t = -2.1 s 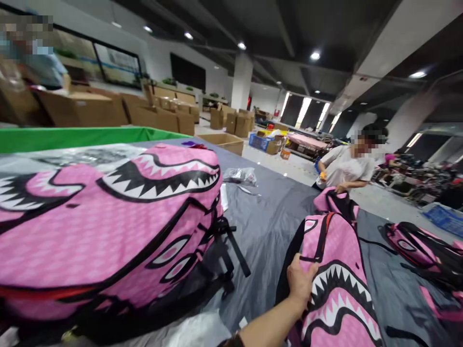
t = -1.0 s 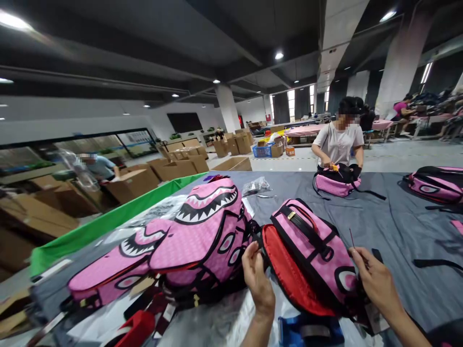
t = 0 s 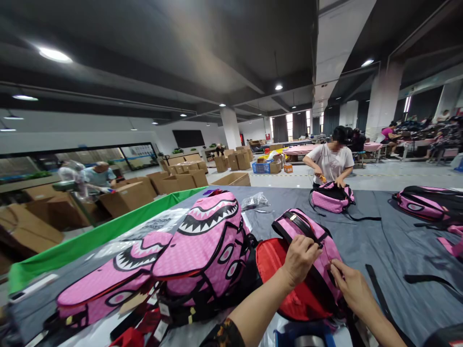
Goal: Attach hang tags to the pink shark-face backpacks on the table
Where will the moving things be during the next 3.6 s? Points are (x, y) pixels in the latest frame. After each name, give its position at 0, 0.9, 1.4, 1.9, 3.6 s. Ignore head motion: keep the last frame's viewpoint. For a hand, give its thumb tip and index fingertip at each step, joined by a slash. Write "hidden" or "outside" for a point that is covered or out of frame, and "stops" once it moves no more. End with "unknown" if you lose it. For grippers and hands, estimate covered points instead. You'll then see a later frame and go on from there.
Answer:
pink shark-face backpack: (302, 265) (302, 262) (305, 263) (307, 265) (306, 249)
dark hang tag with white label: (349, 313) (337, 306) (339, 285) (340, 263) hidden
left hand: (323, 250)/(319, 248) (326, 244)/(330, 244) unknown
right hand: (330, 265)/(329, 276) (330, 275)/(326, 258) unknown

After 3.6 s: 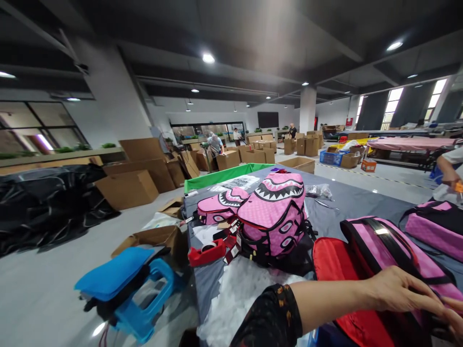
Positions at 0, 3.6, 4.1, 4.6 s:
pink shark-face backpack: (387, 275) (344, 211) (349, 210) (349, 210)
left hand: (456, 321)/(437, 309) (344, 248)/(349, 236) (370, 317)/(373, 304) outside

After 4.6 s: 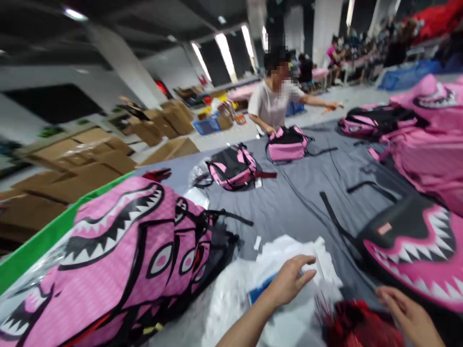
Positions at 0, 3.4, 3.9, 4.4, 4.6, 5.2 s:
pink shark-face backpack: hidden (336, 204) (326, 210) (317, 216) (314, 218) (318, 217)
dark hang tag with white label: hidden hidden (376, 271) (369, 257) (365, 254) (344, 266)
left hand: (315, 272)/(317, 262) (304, 162)/(293, 176) unknown

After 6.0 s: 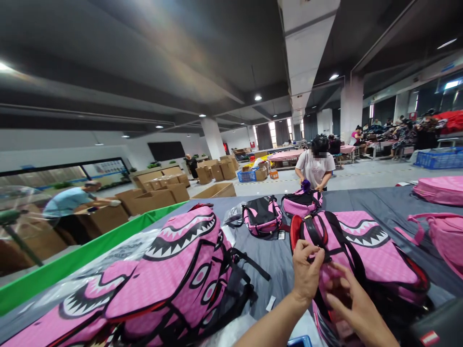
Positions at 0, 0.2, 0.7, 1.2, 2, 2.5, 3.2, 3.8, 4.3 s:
pink shark-face backpack: (324, 258) (325, 261) (329, 261) (328, 271) (325, 271) (323, 271) (322, 267) (320, 265) (322, 270)
dark hang tag with white label: (341, 318) (343, 323) (345, 329) (350, 286) (337, 303) (340, 304) (342, 304) (336, 302) (335, 300)
left hand: (322, 250)/(325, 254) (326, 256)/(331, 254) (326, 254)/(331, 256) (338, 265)/(339, 268) (335, 272)/(335, 279) (336, 274)/(337, 282) (335, 270)/(336, 277) (327, 268)/(326, 272) (326, 271)/(324, 272)
right hand: (328, 291)/(327, 269) (340, 321)/(333, 297) (351, 302)/(350, 293) (349, 270)/(344, 263) (335, 276)/(328, 274) (336, 278)/(334, 273) (334, 267)/(337, 273) (327, 272)/(331, 269) (324, 275)/(326, 272)

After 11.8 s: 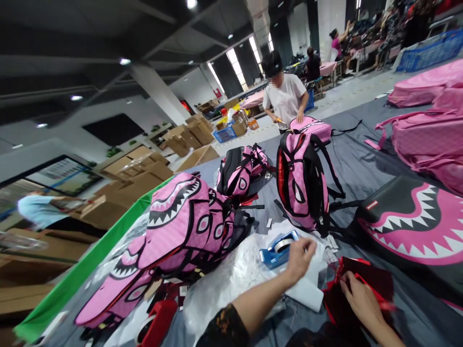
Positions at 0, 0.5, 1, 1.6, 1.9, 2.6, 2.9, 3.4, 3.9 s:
dark hang tag with white label: (346, 294) hidden hidden (310, 203) (315, 203) (308, 192) (307, 195) (310, 188) (309, 178)
left hand: (315, 242)/(316, 244) (330, 254)/(327, 260) (307, 216)/(308, 211) (293, 157)/(295, 156) (302, 161)/(304, 160) (298, 162)/(301, 158) (303, 155)/(305, 159) (300, 160)/(305, 154) (301, 159)/(301, 158)

